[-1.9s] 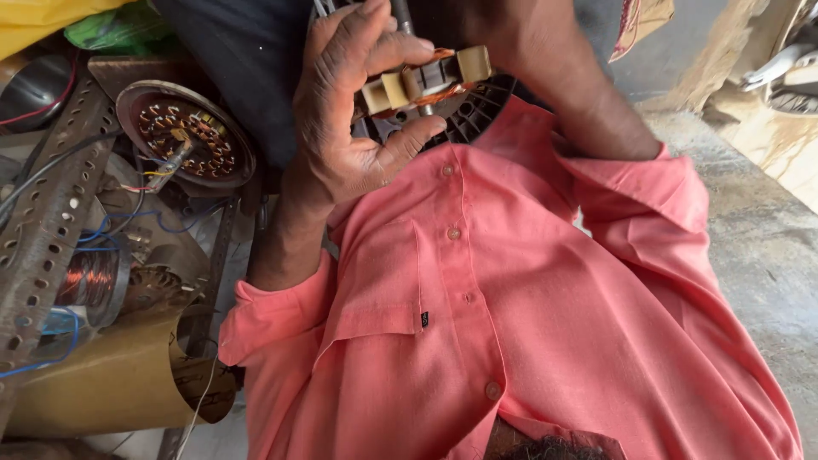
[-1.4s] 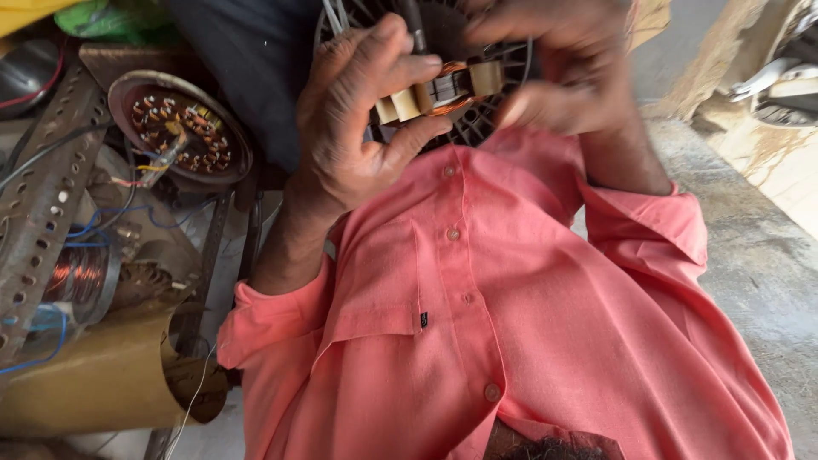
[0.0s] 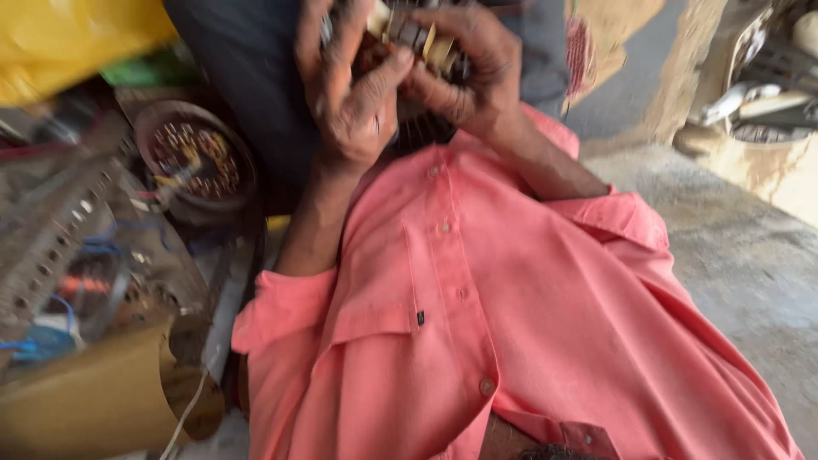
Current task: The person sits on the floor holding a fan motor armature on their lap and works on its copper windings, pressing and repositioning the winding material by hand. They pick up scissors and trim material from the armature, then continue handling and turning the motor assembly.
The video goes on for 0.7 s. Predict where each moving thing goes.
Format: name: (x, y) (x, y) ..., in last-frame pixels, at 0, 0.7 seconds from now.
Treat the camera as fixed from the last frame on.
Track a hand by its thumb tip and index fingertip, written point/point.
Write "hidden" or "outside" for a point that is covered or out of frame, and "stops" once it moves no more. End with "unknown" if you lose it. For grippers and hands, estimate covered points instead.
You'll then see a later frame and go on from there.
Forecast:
copper-wound motor armature: (406, 36) (392, 20)
left hand: (400, 54)/(412, 48) (375, 44)/(378, 26)
right hand: (407, 78)/(419, 14) (393, 70)/outside

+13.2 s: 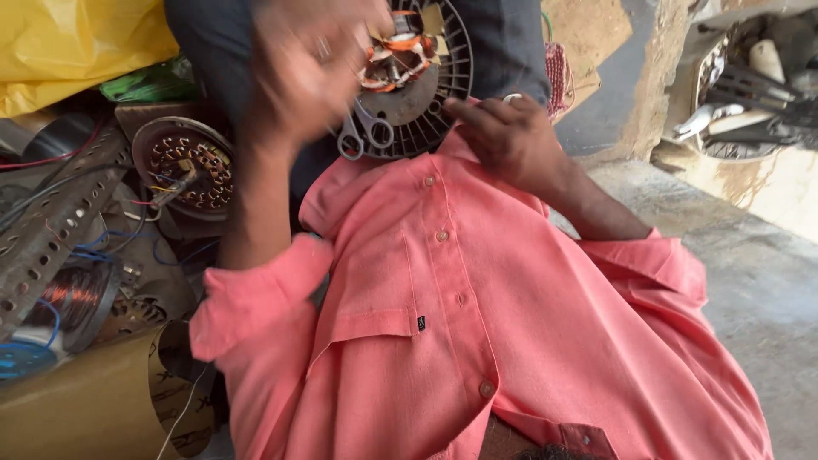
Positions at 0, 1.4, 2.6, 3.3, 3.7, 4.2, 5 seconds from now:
copper-wound motor armature: (394, 54) (379, 65) (393, 48) stops
dark-handled scissors: (357, 120) (357, 120) (357, 120) (357, 120) (359, 116) (519, 167) (507, 156)
left hand: (362, 33)/(370, 23) (385, 14)/(390, 7) (405, 116)/(410, 89) (364, 154)/(342, 124) (370, 161)/(371, 134) (467, 196)/(487, 177) (477, 93)/(469, 87)
right hand: (462, 142)/(455, 105) (400, 42)/(410, 29) (443, 139)/(449, 117) (486, 148)/(492, 134) (422, 153)/(418, 128) (536, 210)/(502, 157) (538, 210)/(485, 164)

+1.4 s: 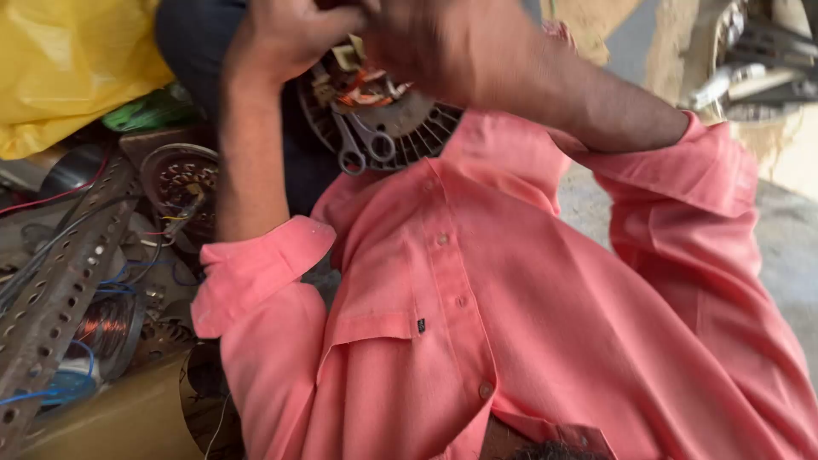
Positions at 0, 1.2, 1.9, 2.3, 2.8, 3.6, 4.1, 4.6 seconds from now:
copper-wound motor armature: (368, 77) (380, 63) stops
dark-handled scissors: (351, 128) (351, 128) (351, 128) (353, 127) (518, 170) (506, 157) (469, 123) (452, 125)
left hand: (370, 20)/(375, 12) (399, 126)/(400, 100) (362, 163)/(337, 136) (368, 169)/(368, 142) (466, 209)/(484, 190) (470, 96)/(461, 92) (445, 135)/(446, 134) (407, 110)/(407, 100)
right hand: (386, 53)/(396, 38) (440, 145)/(443, 124) (484, 148)/(489, 134) (420, 158)/(415, 133) (538, 211)/(501, 159) (541, 208)/(485, 164) (471, 165)/(467, 108) (397, 141)/(379, 93)

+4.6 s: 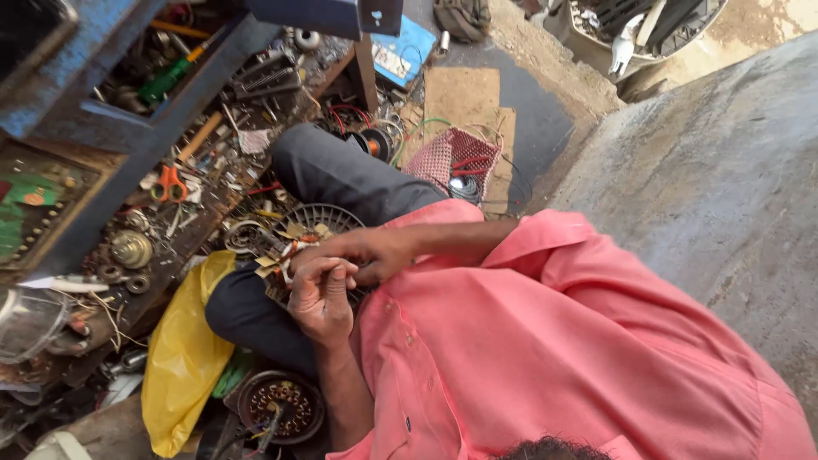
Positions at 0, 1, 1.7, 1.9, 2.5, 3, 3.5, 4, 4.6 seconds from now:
copper-wound motor armature: (294, 248) (301, 253) (299, 256) (299, 257) (279, 260) (289, 246) (291, 255) (289, 264) (294, 250)
dark-handled scissors: (381, 251) (369, 269) stops
left hand: (340, 267)/(335, 262) (296, 251)/(288, 250) (290, 257)/(283, 258) (280, 253)/(279, 246) (269, 256)/(260, 262) (303, 247)/(301, 236) (308, 244)/(310, 248) (357, 261)/(354, 258) (314, 262)/(312, 253)
right hand: (344, 289)/(306, 272) (323, 247)/(316, 241) (317, 251)/(300, 237) (318, 221)/(297, 216) (341, 219)/(320, 220) (359, 209)/(323, 203) (335, 257)/(301, 223) (339, 267)/(300, 248) (323, 262)/(316, 258)

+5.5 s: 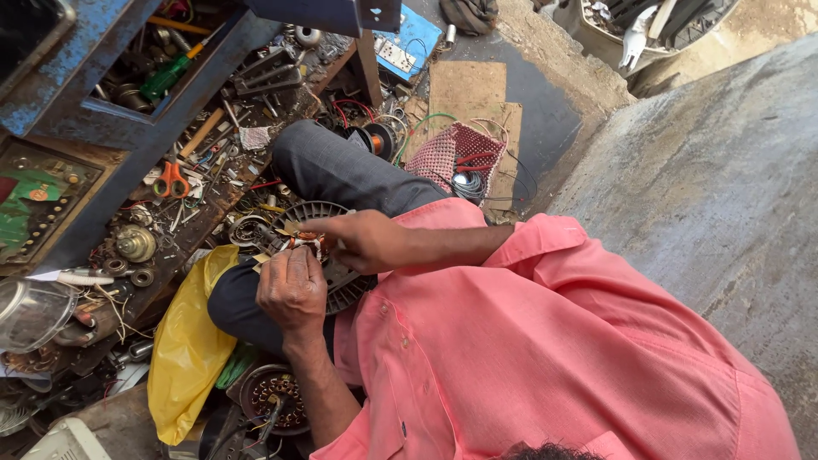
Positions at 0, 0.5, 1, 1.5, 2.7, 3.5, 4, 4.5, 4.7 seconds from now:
copper-wound motor armature: (297, 245) (299, 250) (300, 246) (297, 246) (285, 249) (288, 253) (290, 256) (284, 258) (294, 254)
left hand: (305, 247)/(302, 248) (309, 249)/(306, 248) (306, 248)/(304, 249) (304, 249)/(302, 250) (291, 256)/(293, 251) (312, 241)/(306, 236) (296, 262)/(260, 258) (304, 259)/(287, 245) (303, 253)/(295, 240)
right hand: (333, 260)/(294, 230) (333, 268)/(300, 228) (335, 259)/(298, 232) (330, 277)/(292, 233) unknown

